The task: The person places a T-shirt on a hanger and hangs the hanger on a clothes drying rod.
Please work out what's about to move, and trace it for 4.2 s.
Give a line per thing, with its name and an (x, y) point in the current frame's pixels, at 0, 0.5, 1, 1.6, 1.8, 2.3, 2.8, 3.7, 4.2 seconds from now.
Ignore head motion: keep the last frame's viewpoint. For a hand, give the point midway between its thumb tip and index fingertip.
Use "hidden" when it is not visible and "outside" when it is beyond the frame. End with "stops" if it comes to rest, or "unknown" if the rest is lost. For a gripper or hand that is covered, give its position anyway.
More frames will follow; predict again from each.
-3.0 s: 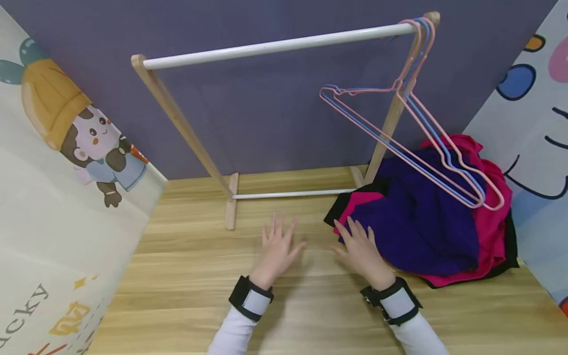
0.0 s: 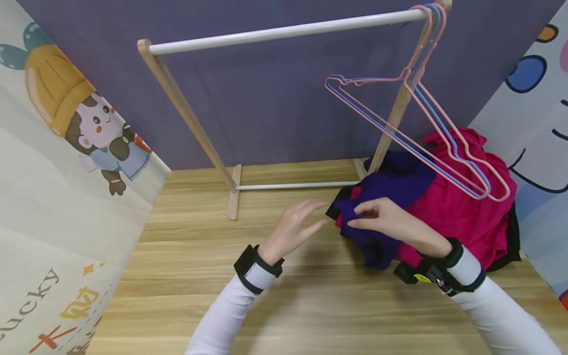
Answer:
purple T-shirt: (386, 197) (385, 198) (379, 201) (351, 201) (339, 201) (300, 210) (281, 229) (315, 230) (320, 233)
left hand: (332, 215) (339, 220) (322, 207) (288, 197) (265, 194) (188, 188) (157, 185) (253, 198) (266, 207)
right hand: (355, 223) (348, 229) (349, 229) (374, 222) (372, 217) (349, 214) (341, 215) (373, 203) (375, 206)

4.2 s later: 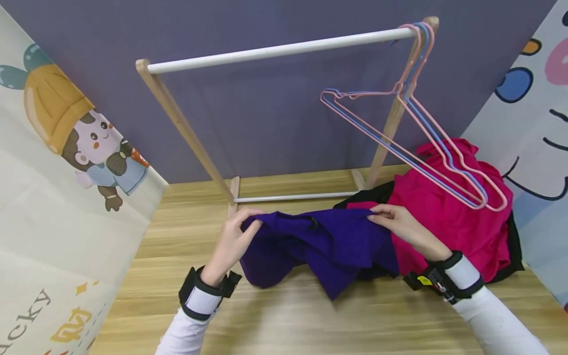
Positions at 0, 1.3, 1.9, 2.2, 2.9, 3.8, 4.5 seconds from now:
pink wire hanger: (405, 126) (402, 123) (397, 122) (397, 112) (384, 187) (411, 207) (415, 206)
left hand: (265, 219) (271, 228) (276, 233) (277, 232) (268, 222) (270, 227) (273, 235)
right hand: (373, 216) (429, 147) (431, 142) (425, 141) (424, 186) (448, 204) (450, 204)

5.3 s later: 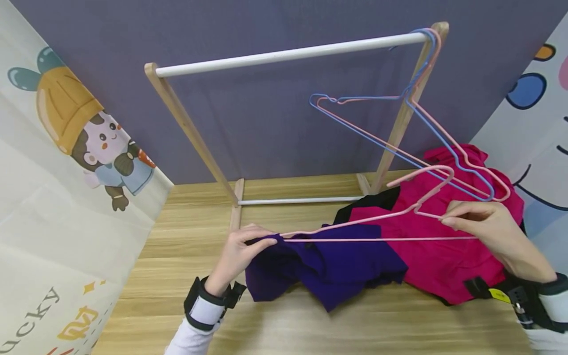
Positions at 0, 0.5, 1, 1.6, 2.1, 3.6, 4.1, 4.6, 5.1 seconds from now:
purple T-shirt: (325, 262) (329, 264) (327, 264) (321, 262) (316, 263) (297, 269) (298, 269) (305, 268) (311, 265)
pink wire hanger: (414, 220) (372, 229) (353, 232) (343, 230) (337, 232) (311, 221) (292, 215) (284, 214) (279, 216)
left hand: (277, 241) (293, 242) (300, 238) (314, 228) (323, 225) (305, 212) (287, 206) (281, 211) (275, 216)
right hand: (448, 218) (415, 230) (391, 235) (378, 235) (371, 236) (312, 298) (328, 300) (368, 263) (390, 250)

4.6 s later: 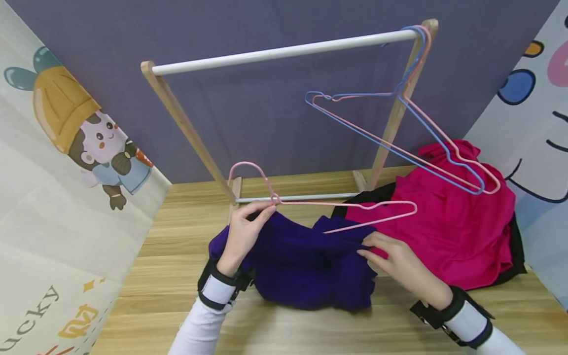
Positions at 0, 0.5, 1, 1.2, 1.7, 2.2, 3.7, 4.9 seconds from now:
purple T-shirt: (302, 262) (307, 260) (313, 257) (316, 258) (314, 258) (314, 259) (326, 261) (321, 263)
pink wire hanger: (280, 209) (275, 211) (270, 216) (272, 219) (287, 225) (298, 225) (336, 221) (315, 212)
left hand: (278, 206) (271, 211) (264, 220) (266, 224) (283, 228) (296, 229) (296, 237) (265, 236)
right hand: (363, 256) (384, 244) (411, 235) (414, 229) (390, 216) (368, 218) (366, 231) (406, 255)

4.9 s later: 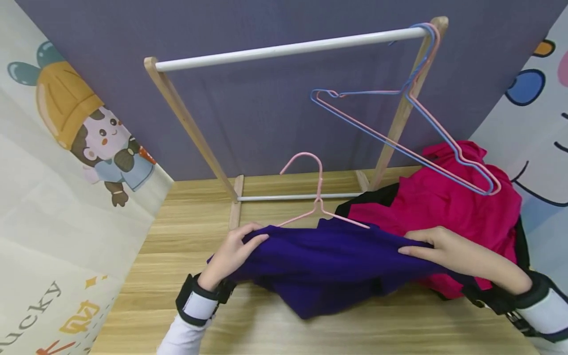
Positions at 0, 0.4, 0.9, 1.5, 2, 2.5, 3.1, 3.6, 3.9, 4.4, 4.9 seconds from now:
purple T-shirt: (324, 264) (325, 266) (326, 260) (332, 221) (300, 189) (275, 165) (237, 168) (231, 173) (231, 177) (236, 182) (235, 186)
pink wire hanger: (319, 212) (310, 205) (307, 198) (321, 139) (293, 93) (259, 66) (216, 76) (210, 91) (209, 101) (208, 119) (203, 121)
left hand: (268, 236) (258, 225) (248, 203) (246, 214) (245, 225) (242, 229) (237, 234) (238, 246) (243, 251) (254, 265) (284, 294)
right hand: (411, 257) (405, 252) (406, 265) (402, 230) (359, 191) (307, 167) (253, 164) (247, 172) (247, 176) (246, 188) (238, 217)

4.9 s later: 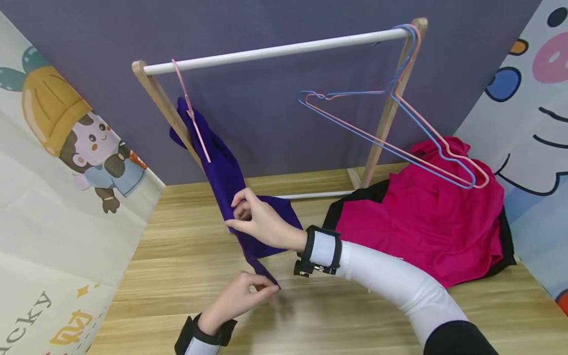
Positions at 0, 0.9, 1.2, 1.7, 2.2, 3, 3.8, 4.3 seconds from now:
magenta T-shirt: (429, 215) (429, 215) (429, 215) (429, 215) (429, 215) (429, 215) (426, 201) (420, 187)
left hand: (278, 291) (248, 246) (242, 239) (251, 239) (261, 241) stops

